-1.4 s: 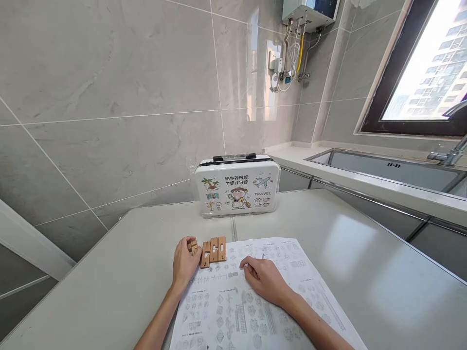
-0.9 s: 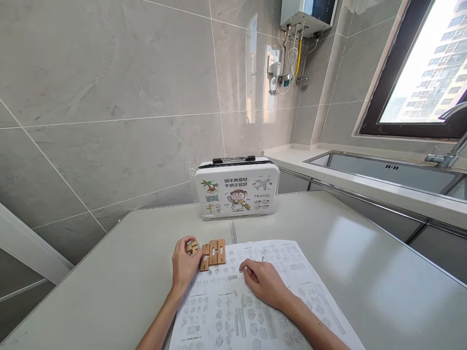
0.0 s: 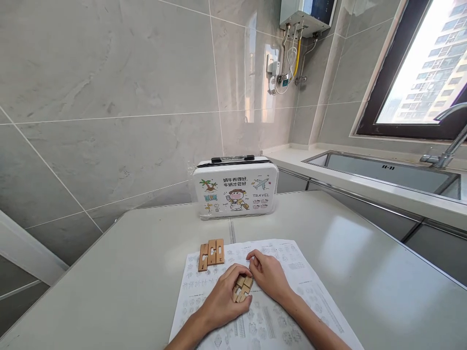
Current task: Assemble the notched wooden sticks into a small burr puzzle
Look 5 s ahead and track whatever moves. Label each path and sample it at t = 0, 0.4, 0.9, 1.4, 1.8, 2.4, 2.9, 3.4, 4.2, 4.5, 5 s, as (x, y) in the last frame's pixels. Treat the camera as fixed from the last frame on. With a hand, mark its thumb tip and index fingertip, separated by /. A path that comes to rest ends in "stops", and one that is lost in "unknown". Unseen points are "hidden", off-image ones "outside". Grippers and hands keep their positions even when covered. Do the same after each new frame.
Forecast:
light notched wooden stick: (236, 287) (229, 288) (230, 286) (227, 288) (227, 271) (226, 262) (222, 263) (230, 269) (224, 259) (226, 254) (228, 259)
light notched wooden stick: (246, 289) (244, 291) (244, 295) (245, 296) (244, 286) (252, 269) (250, 276) (239, 283) (249, 251) (239, 255) (232, 259)
light notched wooden stick: (240, 288) (231, 299) stops
left hand: (247, 302)/(253, 280) (244, 316)/(243, 269) (233, 314)/(236, 275) (234, 320)/(230, 280) (237, 290)/(228, 259) (230, 262)/(234, 253) (218, 251)/(230, 264) (227, 256)/(232, 284) (225, 254)/(231, 263) (227, 257)/(229, 247) (231, 263)/(233, 250)
right hand: (253, 262)/(248, 263) (251, 262)/(247, 265) (244, 279)/(245, 276) (248, 296)/(249, 286) (247, 284)/(251, 283) (253, 268)/(253, 267) (252, 274)/(253, 274) (240, 284)/(238, 278) (246, 256)/(245, 251) (244, 258)/(238, 253) (240, 265)/(235, 253)

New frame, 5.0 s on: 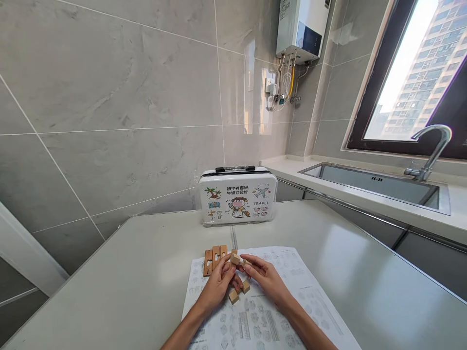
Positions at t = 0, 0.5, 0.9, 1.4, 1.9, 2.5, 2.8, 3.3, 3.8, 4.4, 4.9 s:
light notched wooden stick: (233, 262) (238, 266) (240, 268) (241, 271) (242, 272) (235, 264) (232, 259) (228, 255) (237, 262) (239, 266) (239, 267)
light notched wooden stick: (239, 261) (238, 263) (239, 265) (240, 267) (240, 266) (234, 259) (231, 254) (227, 252) (235, 257) (237, 261) (237, 261)
light notched wooden stick: (239, 292) (239, 292) (239, 292) (239, 292) (239, 292) (239, 292) (240, 298) (247, 263) (258, 254) (255, 264) (249, 265)
left hand: (237, 265)/(237, 254) (244, 271)/(238, 252) (246, 276)/(241, 256) (243, 274)/(241, 261) (248, 285)/(241, 260) (242, 273)/(233, 253) (237, 264)/(228, 249) (237, 263)/(226, 247) (245, 270)/(234, 251) (247, 274)/(236, 253) (247, 275)/(236, 253)
right hand: (246, 267)/(240, 257) (247, 264)/(244, 268) (248, 262)/(246, 270) (249, 260)/(251, 276) (249, 259)/(253, 275) (250, 259)/(248, 268) (236, 315)/(236, 290) (246, 267)/(247, 271) (260, 252)/(254, 260) (254, 261)/(251, 256) (250, 267)/(249, 263)

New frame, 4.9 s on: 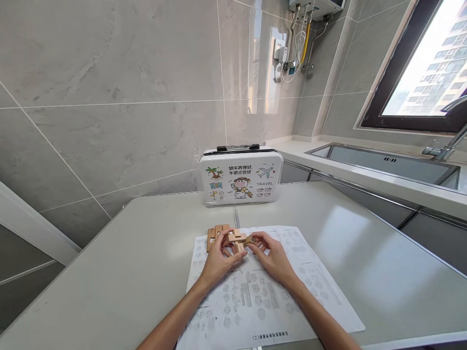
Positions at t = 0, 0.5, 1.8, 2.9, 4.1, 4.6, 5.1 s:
light notched wooden stick: (239, 244) (241, 248) (243, 248) (287, 228) (283, 224) stops
light notched wooden stick: (236, 238) (238, 240) (241, 244) (287, 227) (283, 223) stops
light notched wooden stick: (249, 240) (247, 243) (245, 246) (287, 229) (284, 224) stops
flat brown wooden piece with notched slot: (211, 240) (211, 240) (211, 240) (223, 241) (225, 228) (225, 231) (226, 232)
flat brown wooden piece with notched slot: (218, 232) (218, 232) (218, 232) (231, 239) stops
flat brown wooden piece with oval slot: (226, 228) (226, 228) (226, 228) (237, 241) (242, 219) (231, 210) (231, 206)
left hand: (246, 251)/(236, 231) (249, 257)/(239, 234) (250, 262)/(244, 233) (236, 254)/(241, 237) (222, 232)/(220, 246) (221, 235)/(217, 251) (222, 235)/(216, 252)
right hand: (249, 243)/(248, 240) (249, 246)/(246, 241) (250, 243)/(250, 253) (288, 223)/(297, 233) (243, 244)/(246, 227) (239, 252)/(237, 224) (241, 254)/(238, 225)

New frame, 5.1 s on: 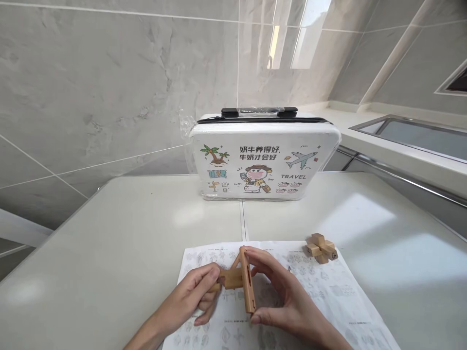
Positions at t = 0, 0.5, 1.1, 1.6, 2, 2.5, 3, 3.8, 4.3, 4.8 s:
flat brown wooden piece with notched slot: (228, 279) (231, 280) (237, 289) (239, 295) (238, 294) (221, 266) (213, 255) (212, 258) (218, 256) (234, 280)
flat brown wooden piece with notched slot: (237, 265) (237, 265) (237, 265) (237, 265) (237, 265) (241, 272) (246, 278) (256, 275) (267, 253) (253, 281)
flat brown wooden piece with oval slot: (247, 280) (249, 282) (239, 296) (244, 302) (243, 300) (220, 256) (215, 247) (212, 246) (218, 248) (230, 267)
left hand: (220, 268)/(209, 292) (222, 269)/(221, 293) (233, 279)/(230, 303) (239, 285)/(235, 307) (238, 285)/(235, 306) (215, 259)/(223, 268) (211, 256)/(221, 255) (212, 256)/(221, 254) (216, 260)/(227, 255) (230, 282)/(245, 290)
right hand: (253, 327)/(247, 255) (256, 312)/(248, 255) (254, 326)/(238, 264) (259, 334)/(238, 265) (257, 330)/(238, 264) (250, 288)/(236, 257) (253, 284)/(249, 276) (259, 273)/(259, 278) (271, 257)/(263, 262) (262, 286)/(254, 270)

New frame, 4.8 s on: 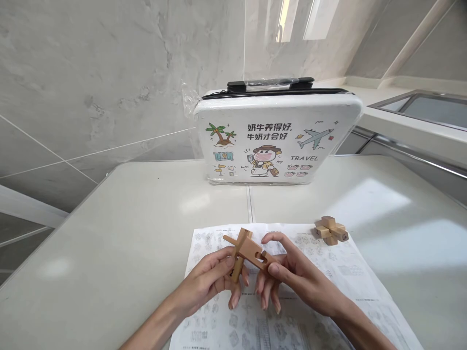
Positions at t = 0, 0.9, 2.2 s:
flat brown wooden piece with notched slot: (240, 256) (248, 277) (292, 216)
flat brown wooden piece with notched slot: (259, 258) (250, 271) (294, 215)
flat brown wooden piece with oval slot: (236, 244) (246, 269) (293, 213)
left hand: (237, 258)/(251, 265) (247, 279)/(258, 307) (228, 255)/(230, 278)
right hand: (268, 262)/(261, 247) (260, 269)/(264, 288) (291, 220)/(289, 229)

